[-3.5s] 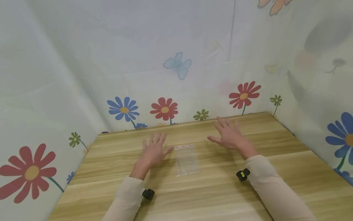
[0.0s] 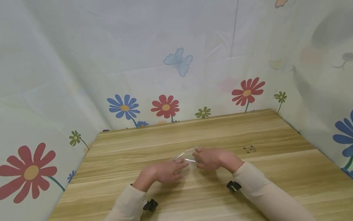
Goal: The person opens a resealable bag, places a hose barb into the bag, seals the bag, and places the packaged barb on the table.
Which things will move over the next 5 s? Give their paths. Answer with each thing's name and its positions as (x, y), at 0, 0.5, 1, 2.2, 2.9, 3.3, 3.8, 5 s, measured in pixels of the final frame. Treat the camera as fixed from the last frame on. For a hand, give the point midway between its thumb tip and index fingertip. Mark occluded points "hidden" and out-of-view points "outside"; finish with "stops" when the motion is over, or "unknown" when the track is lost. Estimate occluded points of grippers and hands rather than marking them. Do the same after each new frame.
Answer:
clear resealable bag: (188, 158) (189, 158) (190, 160) (197, 160) (195, 159) (194, 161) (190, 163) (189, 164)
left hand: (183, 169) (182, 167) (179, 166) (185, 161) (186, 162) (188, 158) (189, 153) (190, 154)
right hand: (192, 160) (197, 166) (199, 165) (205, 154) (199, 151) (195, 148) (192, 150) (190, 154)

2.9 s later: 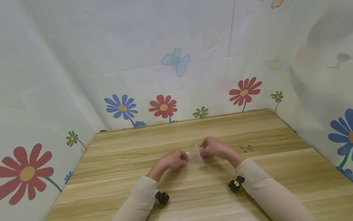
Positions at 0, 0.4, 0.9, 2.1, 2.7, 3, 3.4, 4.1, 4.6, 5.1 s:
clear resealable bag: (193, 159) (192, 161) (188, 163) (187, 164) (187, 163) (187, 164) (190, 161) stops
left hand: (184, 162) (185, 158) (187, 153) (188, 154) (188, 154) (188, 155) (185, 154) (187, 154) (189, 152) (192, 154)
right hand: (196, 151) (192, 148) (190, 149) (188, 154) (188, 154) (188, 154) (194, 152) (190, 154) stops

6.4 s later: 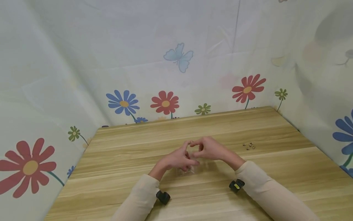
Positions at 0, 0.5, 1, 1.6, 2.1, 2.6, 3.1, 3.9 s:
small metal hose barb: (251, 143) (251, 143) (251, 143) (251, 143) (251, 143) (251, 143) (250, 141) (234, 137)
right hand: (187, 150) (193, 148) (199, 142) (233, 137) (244, 139) (249, 141) (249, 140) (230, 135)

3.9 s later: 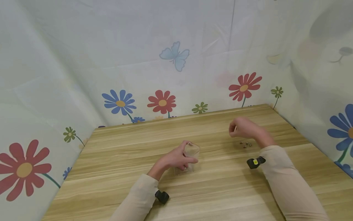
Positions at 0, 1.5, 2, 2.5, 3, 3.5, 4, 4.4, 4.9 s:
small metal hose barb: (231, 135) (194, 149) hidden hidden hidden hidden hidden hidden hidden
small metal hose barb: (241, 143) (241, 143) (241, 143) (241, 143) (241, 143) (241, 143) (241, 142) (233, 136) (214, 136)
right hand: (227, 134) (191, 148) (195, 144) (217, 135) (233, 138) (237, 142) (236, 141) (228, 136) (211, 135)

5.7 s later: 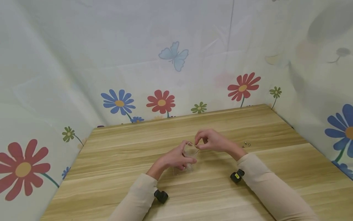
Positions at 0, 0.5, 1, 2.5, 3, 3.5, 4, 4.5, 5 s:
small metal hose barb: (246, 143) (246, 143) hidden (246, 143) (240, 140) (227, 136) (214, 138) (204, 145) (195, 149)
right hand: (192, 145) (190, 146) (208, 136) (240, 141) (236, 139) (223, 135) (210, 138) (200, 144) (192, 148)

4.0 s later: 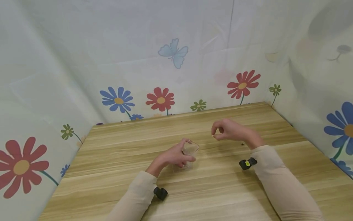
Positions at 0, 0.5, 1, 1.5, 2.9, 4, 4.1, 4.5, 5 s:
small metal hose barb: (213, 136) (203, 143) (194, 147) (191, 148) hidden hidden hidden hidden hidden
small metal hose barb: (242, 144) (242, 144) (242, 144) (242, 144) (242, 144) (242, 144) (242, 144) (237, 139) (217, 143)
right hand: (210, 136) (200, 142) (191, 146) (188, 147) (231, 139) (239, 143) (239, 142) (231, 138) (213, 142)

